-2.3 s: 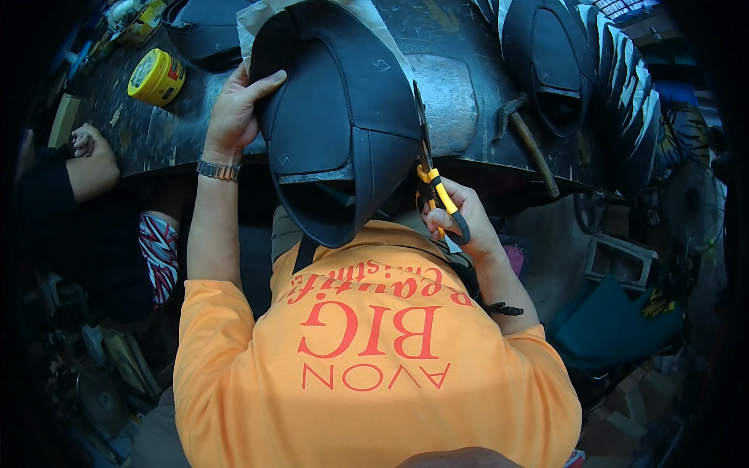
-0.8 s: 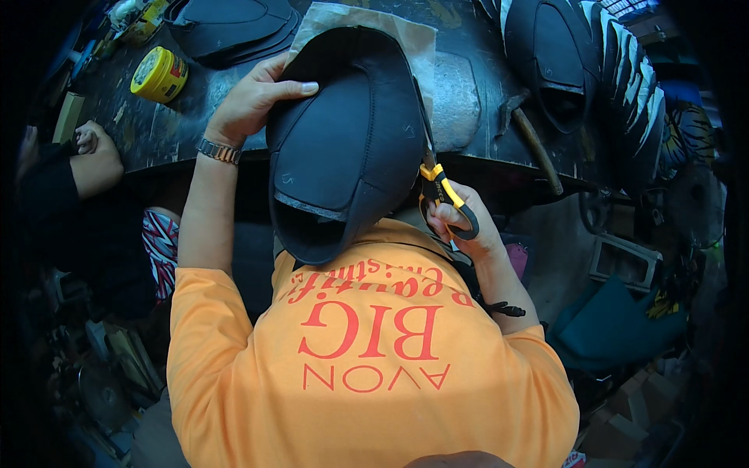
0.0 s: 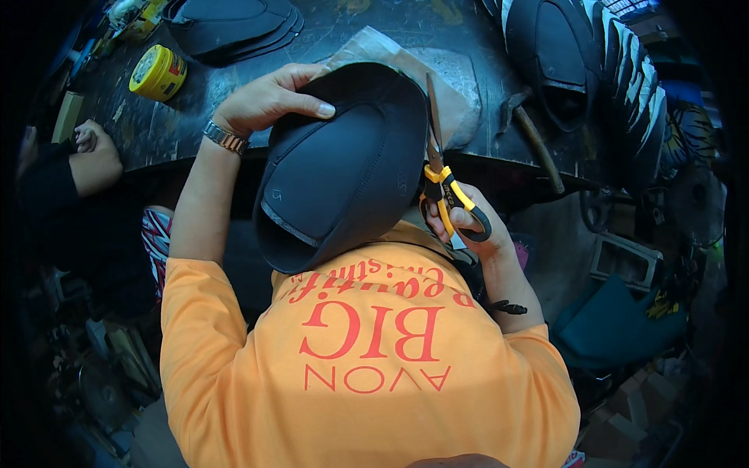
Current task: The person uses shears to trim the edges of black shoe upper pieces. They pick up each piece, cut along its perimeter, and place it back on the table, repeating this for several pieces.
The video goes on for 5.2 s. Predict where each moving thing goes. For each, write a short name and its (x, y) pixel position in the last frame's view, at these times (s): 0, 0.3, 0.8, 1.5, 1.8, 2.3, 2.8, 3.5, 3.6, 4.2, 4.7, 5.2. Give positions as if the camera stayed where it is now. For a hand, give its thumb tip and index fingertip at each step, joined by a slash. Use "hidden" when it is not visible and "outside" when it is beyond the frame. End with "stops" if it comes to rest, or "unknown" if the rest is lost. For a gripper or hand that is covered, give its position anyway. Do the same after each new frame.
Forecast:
yellow and black shears: (439, 174) (442, 185) (445, 196) (446, 201) (449, 203) (429, 183) (424, 180) (414, 169) (411, 168) (398, 162) (435, 145) (417, 98)
black shoe upper: (339, 166) (331, 170) (320, 186) (315, 193) (314, 194) (325, 126) (318, 108) (314, 110) (314, 111) (305, 116) (309, 115) (313, 119)
left hand: (328, 110)/(350, 88) (325, 118)/(347, 99) (329, 140)/(356, 125) (346, 156)/(370, 149) (350, 163)/(373, 158) (367, 99)/(381, 85) (344, 160)/(393, 126) (337, 170)/(385, 138) (334, 172)/(384, 141) (329, 177)/(375, 151) (331, 184)/(342, 123) (301, 72)/(271, 61)
right hand: (457, 214)/(431, 204) (461, 224)/(437, 210) (461, 233)/(443, 217) (462, 240)/(457, 224) (461, 240)/(460, 225) (440, 210)/(428, 216) (445, 196)/(423, 213) (431, 183)/(418, 200) (427, 181)/(413, 198) (416, 173)/(402, 194) (447, 159)/(430, 174) (421, 126)/(412, 138)

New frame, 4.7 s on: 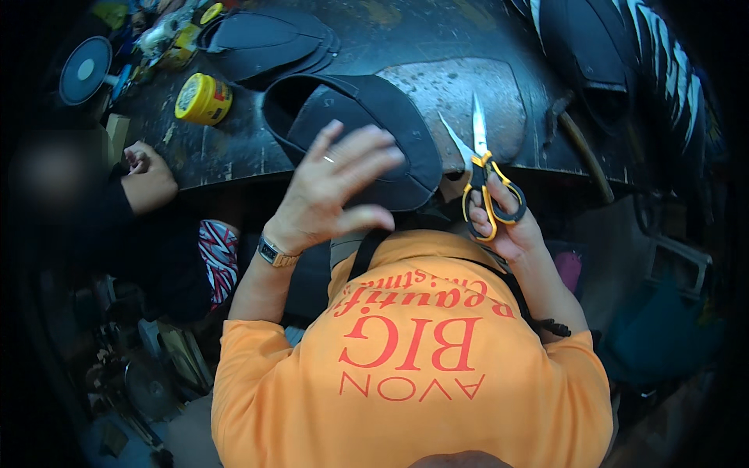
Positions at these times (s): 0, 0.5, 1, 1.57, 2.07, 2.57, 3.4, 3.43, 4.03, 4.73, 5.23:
yellow and black shears: (481, 159) (458, 114) (438, 161) (441, 171) (474, 84) (466, 82) (469, 83) (469, 82) (470, 80) (465, 84) (459, 85)
black shoe upper: (353, 138) (360, 139) (339, 132) (331, 139) (261, 30) (265, 36) (281, 37) (281, 37) (317, 19) (299, 23) (300, 13)
stack of trimmed black shoe uppers: (269, 47) (269, 47) (269, 47) (269, 47) (269, 47) (269, 47) (297, 64) (298, 64) (332, 46) (322, 43) (317, 39)
left hand: (380, 203)/(386, 145) (342, 94)/(312, 84) (322, 139)/(299, 96) (323, 143)/(299, 108) (235, 19)/(210, 8) (240, 13)/(233, 1) (258, 11)/outside (257, 13)/(259, 1) outside (392, 63)/(391, 27) (344, 99)/(352, 69)
right hand: (493, 173)/(478, 189) (464, 143)/(457, 154) (434, 201)/(426, 183) (434, 211)/(449, 205) (460, 120)/(468, 118) (451, 113)/(466, 111) (450, 114)/(465, 108) (450, 114)/(464, 107) (450, 112)/(465, 107) (453, 115)/(464, 110) (441, 119)/(461, 118)

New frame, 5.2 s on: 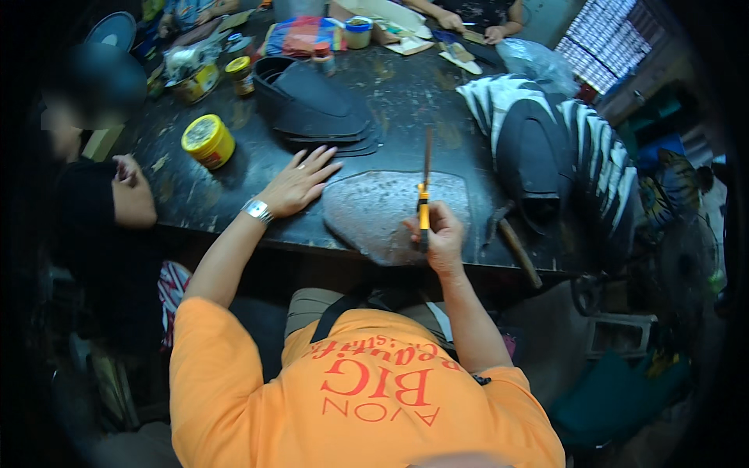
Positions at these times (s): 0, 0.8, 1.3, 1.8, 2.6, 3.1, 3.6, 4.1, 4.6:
yellow and black shears: (424, 194) (419, 194) (419, 196) (498, 192) (539, 208) (513, 214) (526, 202) (487, 185) (486, 186)
black shoe upper: (534, 158) (534, 158) (534, 158) (534, 158) (511, 182) (391, 222) (387, 231) (387, 237) (402, 233)
left hand: (326, 187)/(339, 162) (308, 205)/(304, 183) (369, 213)/(365, 181) (364, 213)/(362, 183) (400, 222)/(411, 211) (362, 202)/(366, 187) (356, 217)/(361, 202) (354, 218)/(360, 199) (363, 220)/(371, 194)
right hand: (405, 220)/(420, 221) (402, 223)/(416, 221) (403, 223)/(419, 221) (490, 219)/(501, 208) (525, 229)/(536, 220) (520, 240)/(527, 224) (533, 224)/(540, 220) (474, 215)/(481, 210) (462, 234)/(441, 210)

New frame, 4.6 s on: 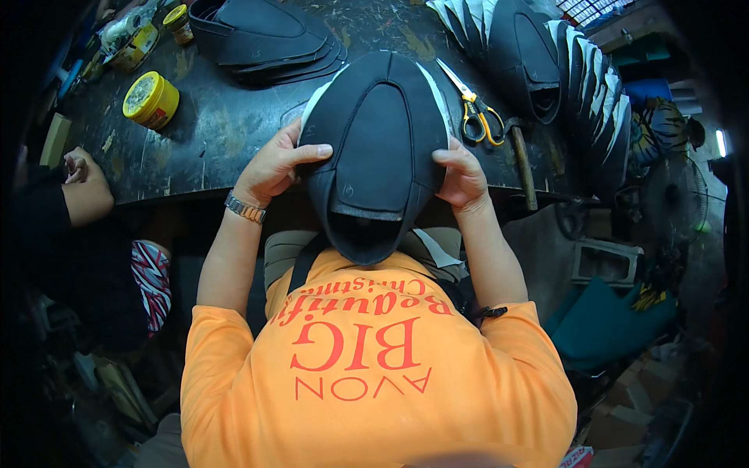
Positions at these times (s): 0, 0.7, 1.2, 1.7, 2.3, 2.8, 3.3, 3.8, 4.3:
yellow and black shears: (469, 98) (469, 98) (469, 98) (473, 89) (430, 192) (433, 189) (423, 195) (429, 191) (423, 195)
black shoe upper: (374, 154) (372, 153) (359, 153) (349, 140) (350, 147) (351, 144) (346, 138) (347, 140) (347, 148)
left hand: (327, 145)/(334, 115) (359, 107)/(358, 71) (341, 101)/(343, 76) (308, 88)/(309, 72) (311, 92)/(310, 74) (310, 93)/(306, 71) (297, 89)/(294, 72) (297, 91)/(294, 72) (297, 95)/(296, 73)
right hand: (445, 151)/(418, 126) (413, 119)/(411, 78) (479, 126)/(488, 120) (486, 113)/(491, 111) (433, 224)/(414, 198) (422, 219)/(428, 207) (421, 227)/(417, 208) (445, 227)/(418, 197) (440, 234)/(406, 197)

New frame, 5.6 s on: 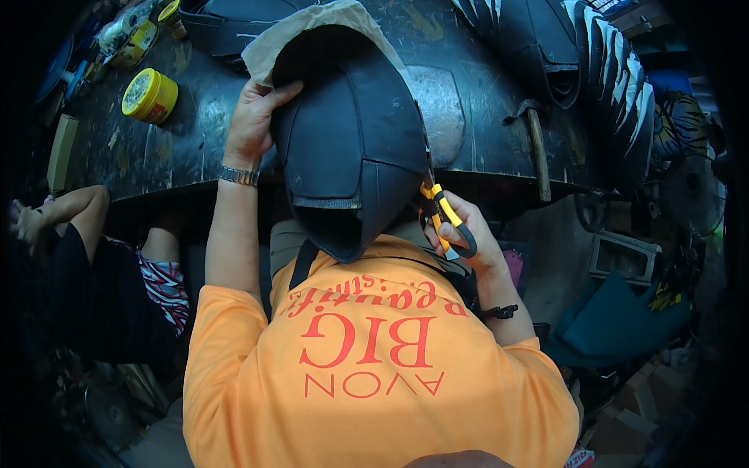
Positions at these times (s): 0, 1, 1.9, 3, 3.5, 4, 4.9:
yellow and black shears: (432, 192) (437, 184) (443, 185) (452, 205) (449, 213) stops
black shoe upper: (349, 143) (350, 152) (358, 164) (340, 182) (340, 189) (342, 190) (345, 194)
left hand: (293, 88)/(294, 64) (314, 92)/(323, 66) (339, 100)/(353, 72) (354, 141)/(370, 118) (355, 154)/(384, 127) (363, 151)/(389, 133) (362, 150)/(384, 131)
right hand: (438, 226)/(424, 208) (455, 219)/(425, 200) (467, 225)/(423, 200) (488, 242)/(441, 219) (486, 253)/(437, 226) (490, 258)/(437, 227) (463, 260)/(440, 228)

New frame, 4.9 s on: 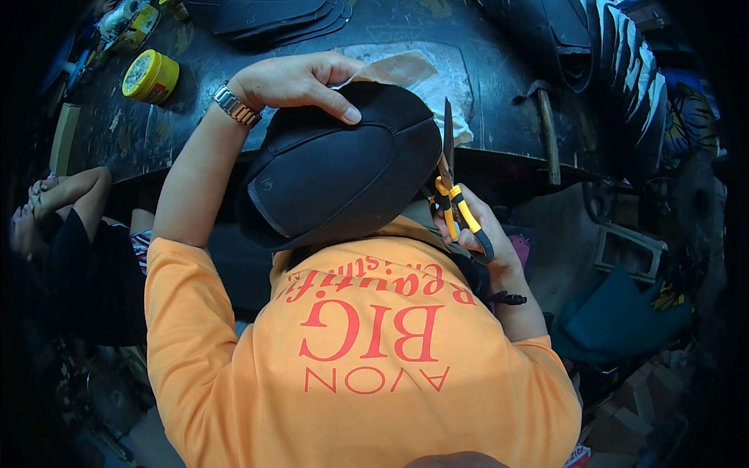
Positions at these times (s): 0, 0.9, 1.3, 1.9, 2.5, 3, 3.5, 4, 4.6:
yellow and black shears: (449, 190) (446, 200) (446, 177) (436, 173) (419, 166) (412, 156) (401, 160) (397, 164) (401, 168)
black shoe upper: (339, 166) (325, 122) (334, 80) (329, 90) (319, 93) (314, 98) (311, 97) (318, 111) (286, 81)
left hand: (356, 122)/(380, 103) (369, 119)/(382, 110) (413, 138)/(432, 103) (365, 159)/(401, 124) (345, 164)/(378, 139) (326, 171)/(370, 147) (317, 172)/(359, 151) (312, 65)/(279, 35) (253, 88)/(251, 46)
right hand: (457, 237)/(438, 203) (461, 236)/(442, 217) (468, 195)/(447, 208) (463, 189)/(443, 204) (444, 179)/(425, 196) (441, 165)/(416, 185) (434, 170)/(397, 201) (421, 179)/(398, 202) (394, 226)/(410, 172)

